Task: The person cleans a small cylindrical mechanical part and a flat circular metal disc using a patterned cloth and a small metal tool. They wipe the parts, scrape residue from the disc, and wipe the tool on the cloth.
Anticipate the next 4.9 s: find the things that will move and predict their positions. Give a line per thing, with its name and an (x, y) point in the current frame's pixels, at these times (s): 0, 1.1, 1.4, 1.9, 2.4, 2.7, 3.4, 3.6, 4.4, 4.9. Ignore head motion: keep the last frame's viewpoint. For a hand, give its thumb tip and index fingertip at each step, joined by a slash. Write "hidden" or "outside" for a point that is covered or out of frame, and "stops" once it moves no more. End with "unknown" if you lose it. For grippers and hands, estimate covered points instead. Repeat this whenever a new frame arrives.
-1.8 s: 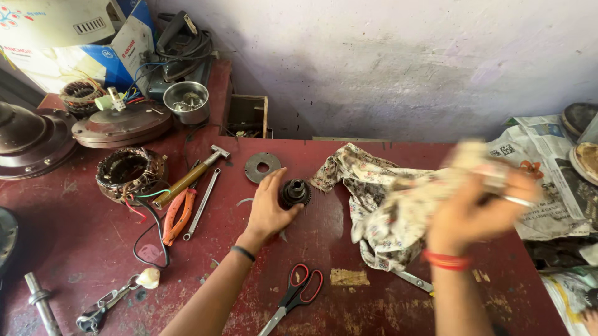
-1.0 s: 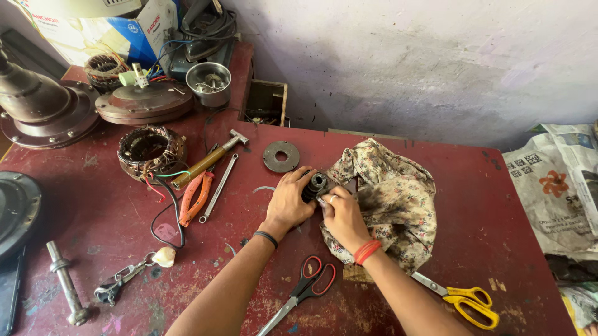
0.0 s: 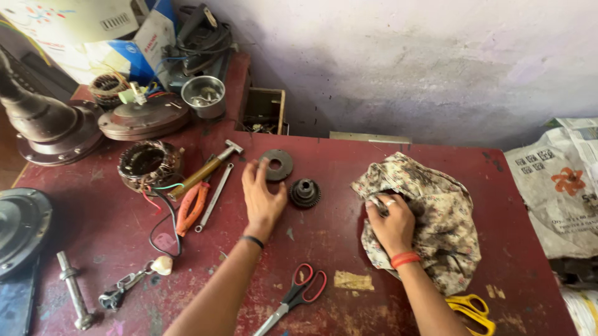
floral patterned cloth: (425, 222) (415, 225) (415, 225) (415, 225) (415, 225) (415, 225) (415, 225) (415, 225) (393, 228) (384, 222)
dark cylindrical gear part: (305, 192) (470, 197) (490, 231) (489, 230) (495, 223) (497, 209) (346, 170) stops
flat metal disc with centre hole: (276, 164) (289, 169) (298, 180) (304, 198) stops
left hand: (285, 184)/(263, 156) (267, 156)/(295, 163) (279, 166)/(304, 172) (292, 176)/(289, 193) (299, 194)/(289, 185) (298, 198)/(289, 185) (317, 221)/(299, 177) (316, 220)/(298, 178) (309, 224)/(301, 178) (307, 224)/(299, 178)
right hand: (370, 203)/(377, 196) (445, 202)/(468, 202) (472, 230)/(499, 240) (408, 215)/(417, 199) (478, 227)/(511, 218) (475, 208)/(522, 201) (335, 182)/(355, 156) (338, 190)/(364, 162) (328, 202)/(335, 191) (330, 213)/(323, 202)

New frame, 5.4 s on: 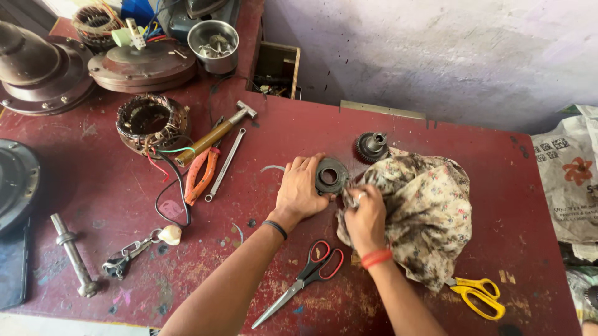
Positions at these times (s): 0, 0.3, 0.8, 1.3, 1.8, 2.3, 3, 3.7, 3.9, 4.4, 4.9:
floral patterned cloth: (416, 215) (417, 210) (419, 206) (421, 213) (417, 224) (442, 227) (429, 214) (418, 221) (422, 219) (424, 215) (422, 209)
left hand: (333, 196)/(323, 154) (333, 197)/(326, 157) (333, 196)/(323, 158) (333, 194)/(323, 156) (331, 194)/(321, 149) (332, 196)/(329, 149) (335, 197)/(335, 155) (334, 197)/(331, 157) stops
right hand: (354, 204)/(350, 188) (357, 195)/(354, 180) (352, 169)/(353, 163) (351, 169)/(359, 165) (347, 199)/(350, 193) (362, 199)/(371, 187) (355, 177)/(357, 172) (346, 200)/(347, 193) (366, 182)/(370, 178) (352, 184)/(354, 180) (351, 167)/(355, 164)

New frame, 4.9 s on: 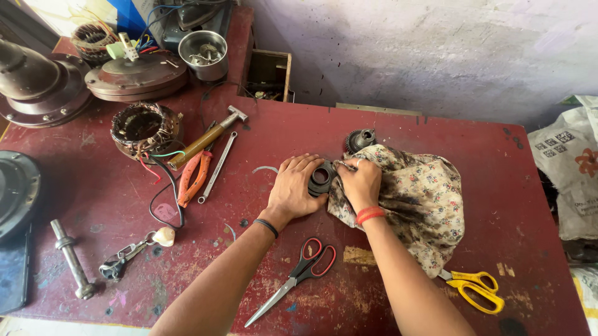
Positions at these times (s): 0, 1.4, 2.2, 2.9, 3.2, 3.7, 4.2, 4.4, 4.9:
floral patterned cloth: (409, 203) (497, 221) (489, 222) stops
yellow-handled scissors: (463, 286) (463, 286) (474, 293) (438, 210) (408, 197) (407, 197) (406, 204) stops
right hand: (340, 166)/(344, 162) (556, 229)/(579, 223) (404, 259)/(411, 252) (364, 166)/(362, 158) (340, 177)/(343, 174) (345, 177)/(345, 178) (345, 179)/(349, 181) (343, 181)/(347, 183) (343, 185)/(344, 184)

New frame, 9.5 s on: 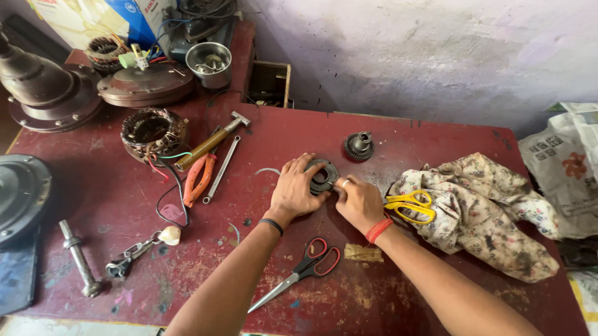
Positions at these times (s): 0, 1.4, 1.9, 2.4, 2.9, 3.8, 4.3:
right hand: (343, 190)/(337, 185) (343, 193)/(336, 182) (345, 192)/(338, 185) (345, 190)/(337, 180) (339, 195)/(332, 184) (340, 187)/(335, 169) (340, 188)/(335, 172)

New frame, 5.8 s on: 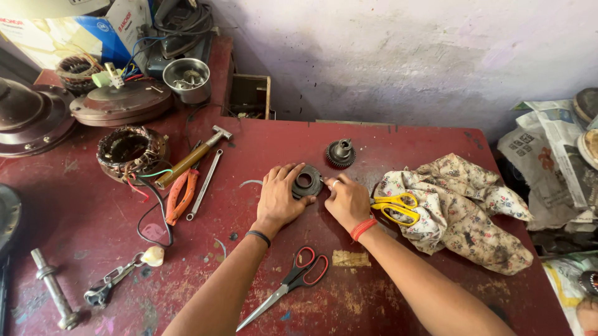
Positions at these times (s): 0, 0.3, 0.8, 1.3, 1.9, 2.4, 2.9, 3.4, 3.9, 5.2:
floral patterned cloth: (451, 209) (451, 209) (451, 209) (451, 209) (451, 209) (451, 209) (451, 209) (451, 209) (445, 209) (403, 216)
yellow-handled scissors: (383, 204) (384, 202) (380, 202) (381, 205) (383, 201) (383, 192) (388, 196) (412, 243) (483, 256) (406, 282)
left hand: (315, 201)/(302, 163) (310, 198)/(304, 164) (312, 200)/(301, 164) (310, 200)/(301, 164) (313, 199)/(303, 169) (315, 201)/(304, 169) (316, 200)/(303, 169) (311, 202)/(307, 180) (394, 223)/(394, 211) (370, 215)/(374, 204)
right hand: (335, 195)/(326, 182) (333, 199)/(323, 189) (327, 202)/(316, 191) (332, 200)/(320, 189) (333, 196)/(325, 185) (335, 189)/(324, 184) (337, 185)/(332, 179) (374, 185)/(367, 181) (420, 220)/(416, 210) (381, 223)/(374, 220)

